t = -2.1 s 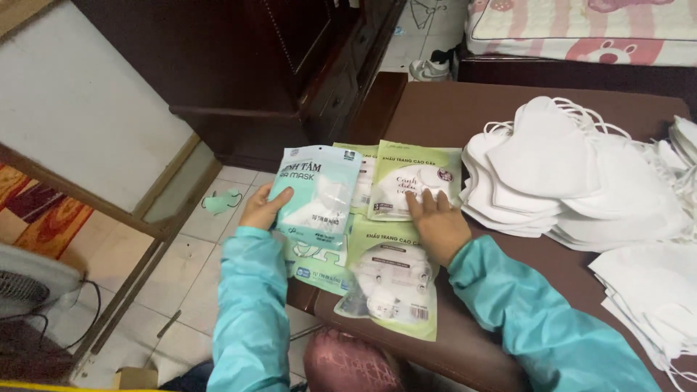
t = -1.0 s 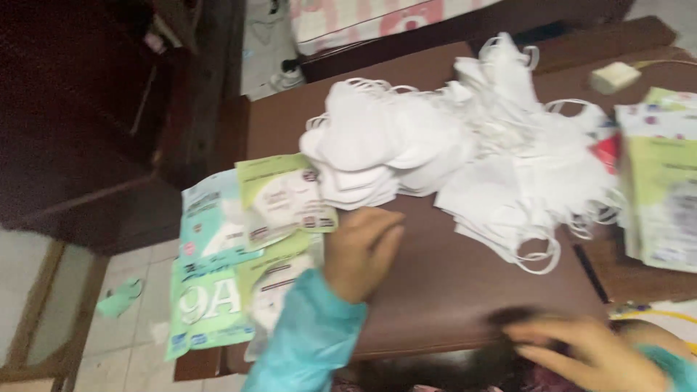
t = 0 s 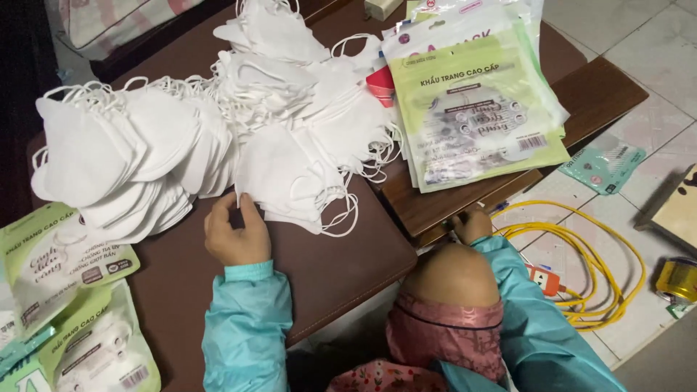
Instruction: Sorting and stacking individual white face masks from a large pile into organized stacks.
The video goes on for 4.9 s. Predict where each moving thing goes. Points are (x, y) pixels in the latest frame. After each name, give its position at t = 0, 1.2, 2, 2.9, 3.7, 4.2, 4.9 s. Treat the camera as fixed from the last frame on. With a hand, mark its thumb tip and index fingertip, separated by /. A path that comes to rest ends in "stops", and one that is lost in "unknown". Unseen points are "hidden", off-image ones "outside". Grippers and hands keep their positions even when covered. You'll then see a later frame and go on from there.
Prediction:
small stack of white masks: hidden hidden (252, 199) (249, 207) (267, 206) (255, 204) (246, 209)
white face mask: hidden hidden (312, 170) (303, 162) (269, 199) hidden hidden
white face mask: hidden hidden hidden hidden (317, 169) (313, 139) (240, 199)
left hand: (242, 197)/(236, 195) (235, 194)/(227, 190) (213, 210)/(212, 190) (201, 204)/(212, 194) (238, 203)/(233, 191) (224, 204)/(219, 194) (219, 207)/(190, 192)

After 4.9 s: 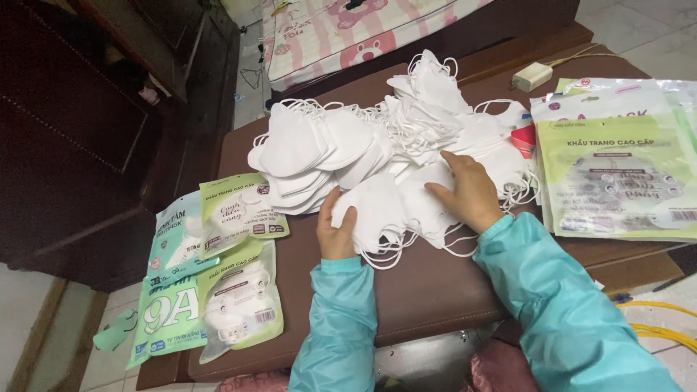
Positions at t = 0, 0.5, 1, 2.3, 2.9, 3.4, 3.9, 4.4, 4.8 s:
small stack of white masks: (372, 216) (377, 216) (392, 225) (395, 223) (363, 211) (381, 219) (387, 227) (359, 218) (371, 220)
white face mask: (430, 198) (440, 173) (403, 208) hidden hidden hidden hidden hidden hidden
white face mask: hidden hidden hidden hidden (427, 201) (400, 202) (387, 221) hidden hidden
white face mask: hidden hidden hidden hidden hidden hidden hidden (420, 211) (433, 193)
left hand: (355, 208)/(337, 191) (350, 212)/(351, 204) (370, 209)/(367, 204) (389, 223)/(386, 211) (343, 216)/(343, 207) (368, 213)/(369, 204) (346, 206)/(370, 198) (339, 213)/(313, 193) (347, 214)/(341, 204)
right hand: (433, 183)/(444, 154) (472, 154)/(476, 146) (423, 186)/(432, 184) (417, 186)/(427, 169) (445, 179)/(452, 170) (416, 200)/(417, 191) (406, 218)/(401, 210) (418, 239)/(415, 214) (437, 204)/(432, 192)

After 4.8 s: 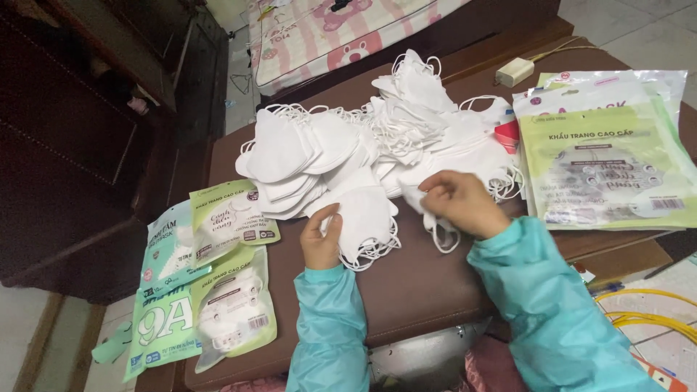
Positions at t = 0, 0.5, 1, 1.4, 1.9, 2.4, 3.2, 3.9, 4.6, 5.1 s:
small stack of white masks: (363, 220) (383, 225) (389, 228) (386, 228) (389, 228) (390, 227) (396, 224) (387, 221) (380, 218) (386, 225)
white face mask: (423, 191) (383, 214) hidden hidden hidden hidden hidden hidden hidden hidden
white face mask: hidden hidden (459, 173) (435, 179) (389, 220) hidden hidden hidden hidden hidden
white face mask: hidden hidden hidden hidden (456, 173) (462, 170) (398, 215) hidden hidden hidden
white face mask: hidden hidden hidden hidden hidden hidden hidden (457, 191) (456, 180) (383, 214)
left hand: (338, 216)/(332, 206) (367, 220)/(351, 198) (370, 222)/(371, 213) (357, 212)/(368, 211) (360, 214)/(362, 215) (367, 214)/(367, 218) (372, 215)/(371, 215) (367, 214)/(368, 213) (347, 211)/(346, 203) (361, 215)/(333, 189)
right hand: (427, 202)/(421, 190) (409, 208)/(402, 195) (476, 166)/(481, 154) (470, 157)/(466, 146) (451, 178)/(456, 162) (482, 150)/(484, 143) (473, 192)/(473, 174) (383, 237)/(383, 225) (471, 160)/(474, 151) (400, 196)/(404, 181)

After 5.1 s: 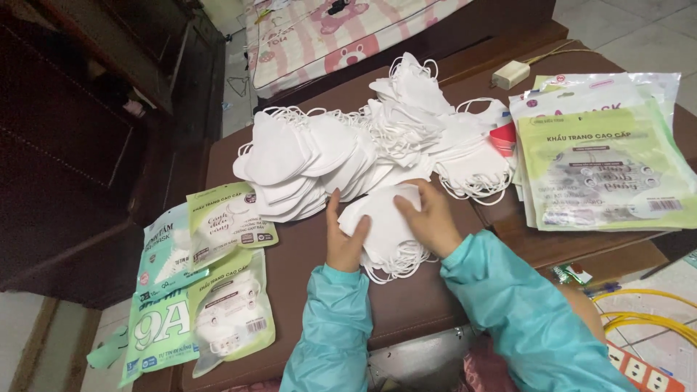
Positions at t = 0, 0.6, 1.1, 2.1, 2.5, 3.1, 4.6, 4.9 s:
small stack of white masks: (383, 226) (337, 217) (364, 223) (368, 224) (371, 221) (373, 222) (373, 221) (375, 228)
white face mask: hidden hidden (436, 190) (415, 185) (369, 214) hidden hidden hidden
white face mask: hidden hidden hidden hidden hidden (439, 190) (436, 182) (401, 185)
left hand: (359, 217)/(331, 191) (312, 217)/(297, 197) (343, 219)/(337, 215) (348, 214)/(347, 207) (351, 218)/(332, 198) (352, 220)/(348, 207) (350, 217)/(346, 206) (350, 212)/(350, 206)
right hand: (398, 198)/(402, 183) (384, 236)/(400, 178) (457, 180)/(461, 166) (458, 168)/(452, 158) (433, 185)/(437, 169) (466, 187)/(476, 163) (462, 167)/(467, 159) (429, 179)/(435, 169)

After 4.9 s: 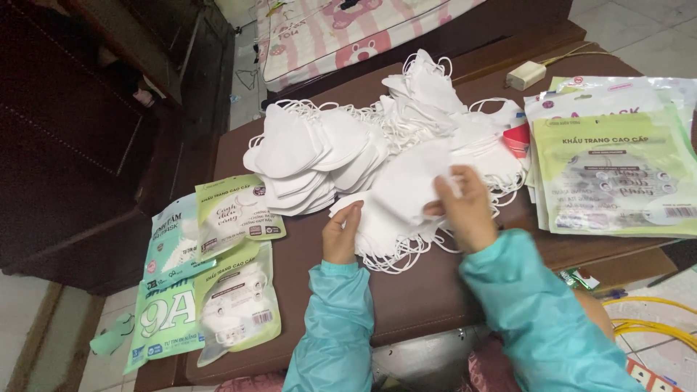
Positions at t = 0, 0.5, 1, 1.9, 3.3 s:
white face mask: (412, 185) (381, 216) hidden hidden hidden
white face mask: hidden (446, 190) (434, 179) (384, 206) hidden
white face mask: hidden hidden hidden (446, 193) (378, 201)
right hand: (440, 180)/(447, 170) (466, 192)/(482, 164) (461, 173)/(464, 166) (472, 188)/(480, 172) (455, 195)/(478, 161)

